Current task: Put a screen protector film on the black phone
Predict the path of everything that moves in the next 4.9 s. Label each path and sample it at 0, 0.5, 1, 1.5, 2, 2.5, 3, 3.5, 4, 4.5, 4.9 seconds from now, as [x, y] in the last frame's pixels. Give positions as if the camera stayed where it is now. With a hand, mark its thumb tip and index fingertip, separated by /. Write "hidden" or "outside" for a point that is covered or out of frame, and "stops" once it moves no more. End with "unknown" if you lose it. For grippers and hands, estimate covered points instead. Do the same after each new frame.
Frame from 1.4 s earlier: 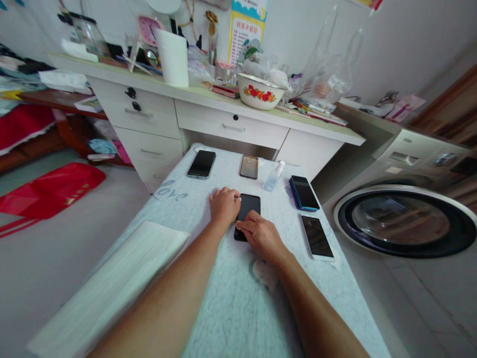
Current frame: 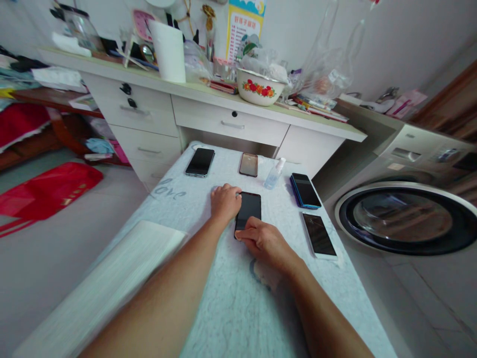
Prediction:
small cleaning wipe: [237, 235] [253, 238] [236, 235] [252, 240] [260, 238] [250, 237] [235, 234] [252, 239] [255, 237] [241, 234] [236, 235]
right hand: [244, 239]/[238, 243] [257, 239]/[251, 245] [243, 238]/[236, 242] [259, 239]/[252, 245] [268, 237]/[261, 242] [257, 236]/[250, 242] [239, 235]/[237, 243] [260, 238]/[253, 243] [263, 237]/[257, 243] [246, 235]/[241, 241] [241, 236]/[236, 240]

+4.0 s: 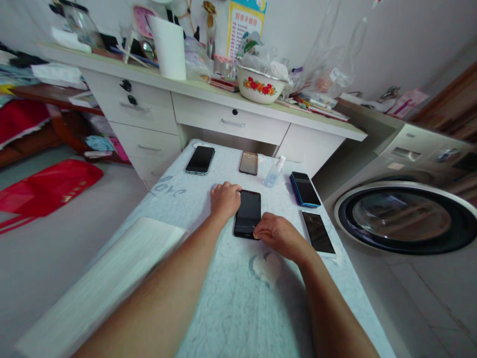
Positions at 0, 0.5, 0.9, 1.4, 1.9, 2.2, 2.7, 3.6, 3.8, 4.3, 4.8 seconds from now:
small cleaning wipe: [255, 235] [241, 232] [236, 233] [251, 222] [236, 231] [242, 225] [248, 219] [254, 218] [255, 217] [249, 234] [247, 229]
right hand: [262, 235]/[256, 240] [245, 233]/[240, 238] [241, 233]/[236, 237] [255, 223]/[249, 225] [241, 233]/[235, 237] [246, 227]/[241, 229] [251, 222]/[246, 224] [257, 219]/[251, 219] [258, 218]/[253, 219] [253, 234]/[246, 239] [252, 229]/[245, 231]

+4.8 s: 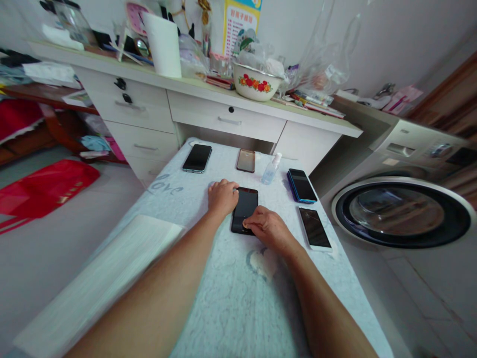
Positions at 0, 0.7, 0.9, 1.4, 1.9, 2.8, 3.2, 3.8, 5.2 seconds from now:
small cleaning wipe: [244, 225] [255, 210] [254, 214] [246, 227] [248, 229] [243, 232] [247, 221] [249, 223] [252, 214]
right hand: [249, 225]/[243, 227] [256, 212]/[252, 212] [257, 216]/[252, 217] [251, 228]/[245, 233] [255, 229]/[248, 234] [247, 234]/[242, 239] [252, 221]/[246, 224] [255, 223]/[248, 226] [256, 215]/[251, 215]

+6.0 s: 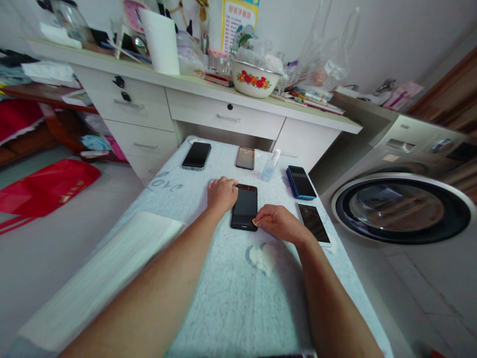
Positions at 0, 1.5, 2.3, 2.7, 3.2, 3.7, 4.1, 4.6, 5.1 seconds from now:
small cleaning wipe: [254, 222] [253, 221] [253, 205] [254, 207] [253, 220] [252, 228] [253, 229] [240, 224] [243, 214]
right hand: [257, 223]/[256, 224] [256, 222]/[256, 223] [257, 205]/[254, 207] [257, 208]/[255, 209] [256, 220]/[256, 223] [256, 229]/[254, 232] [256, 230]/[254, 232] [244, 223]/[239, 227] [246, 214]/[242, 217]

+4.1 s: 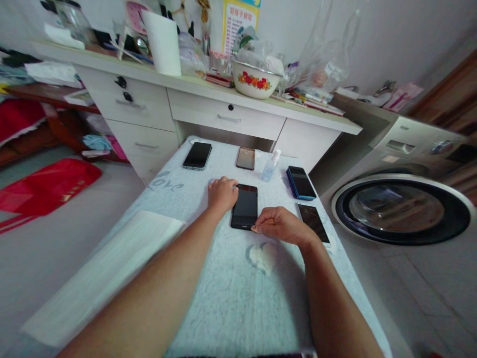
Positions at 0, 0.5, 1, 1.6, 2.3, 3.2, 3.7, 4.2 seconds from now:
small cleaning wipe: [253, 229] [240, 223] [243, 213] [244, 213] [253, 207] [254, 206] [255, 205] [247, 212]
left hand: [236, 189]/[237, 185] [235, 189]/[237, 185] [235, 189]/[237, 185] [235, 188]/[237, 185] [233, 191]/[236, 188] [237, 234]/[231, 217] [235, 225]/[235, 214] [238, 219]/[237, 214]
right hand: [256, 230]/[254, 232] [244, 223]/[239, 227] [247, 214]/[242, 217] [247, 214]/[242, 216] [255, 207]/[251, 207] [256, 206]/[253, 206] [257, 205]/[253, 206] [252, 215]/[245, 215]

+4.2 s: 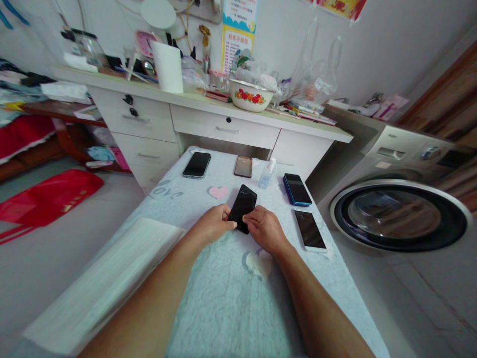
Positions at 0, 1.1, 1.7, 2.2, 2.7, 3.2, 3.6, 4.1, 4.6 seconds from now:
black smartphone: [242, 208] [253, 211] stops
small cleaning wipe: [244, 219] [251, 204] [248, 206] [243, 207] [235, 210] [236, 209] [241, 208] [241, 207] [245, 207]
left hand: [235, 225]/[234, 221] [241, 221]/[244, 214] [241, 220]/[240, 217] stops
right hand: [249, 221]/[243, 221] [257, 209]/[249, 203] [253, 212]/[245, 206] [248, 213]/[241, 208] [241, 215]/[234, 212] [242, 214]/[235, 211] [249, 213]/[240, 208] [246, 212]/[239, 209] [250, 210]/[243, 207]

